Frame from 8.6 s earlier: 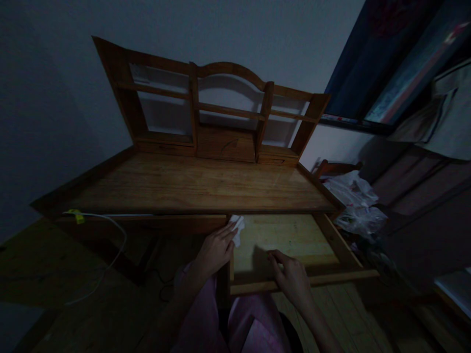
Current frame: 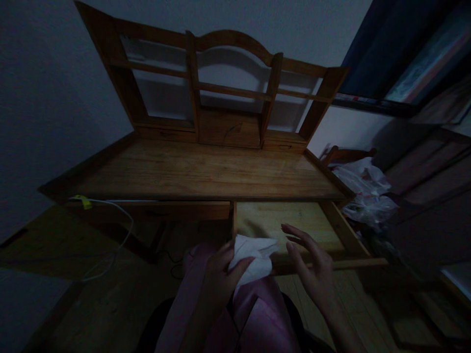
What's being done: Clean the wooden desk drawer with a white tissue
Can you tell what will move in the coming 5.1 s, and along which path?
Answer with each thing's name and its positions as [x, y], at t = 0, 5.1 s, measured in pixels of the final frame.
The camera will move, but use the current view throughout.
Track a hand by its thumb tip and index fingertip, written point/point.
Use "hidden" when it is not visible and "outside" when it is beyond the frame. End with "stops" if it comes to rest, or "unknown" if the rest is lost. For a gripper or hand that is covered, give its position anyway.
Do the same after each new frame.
white tissue: [252, 257] [275, 258]
left hand: [250, 256]/[251, 257] [235, 243]/[241, 245]
right hand: [290, 246]/[286, 229] [290, 250]/[282, 240]

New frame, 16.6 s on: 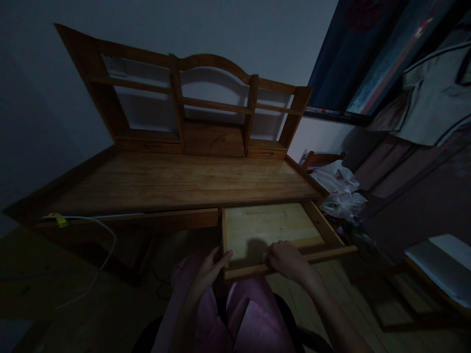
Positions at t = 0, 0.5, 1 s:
right hand: [273, 255]/[272, 259] [245, 261]/[229, 255] [246, 257]/[231, 264]

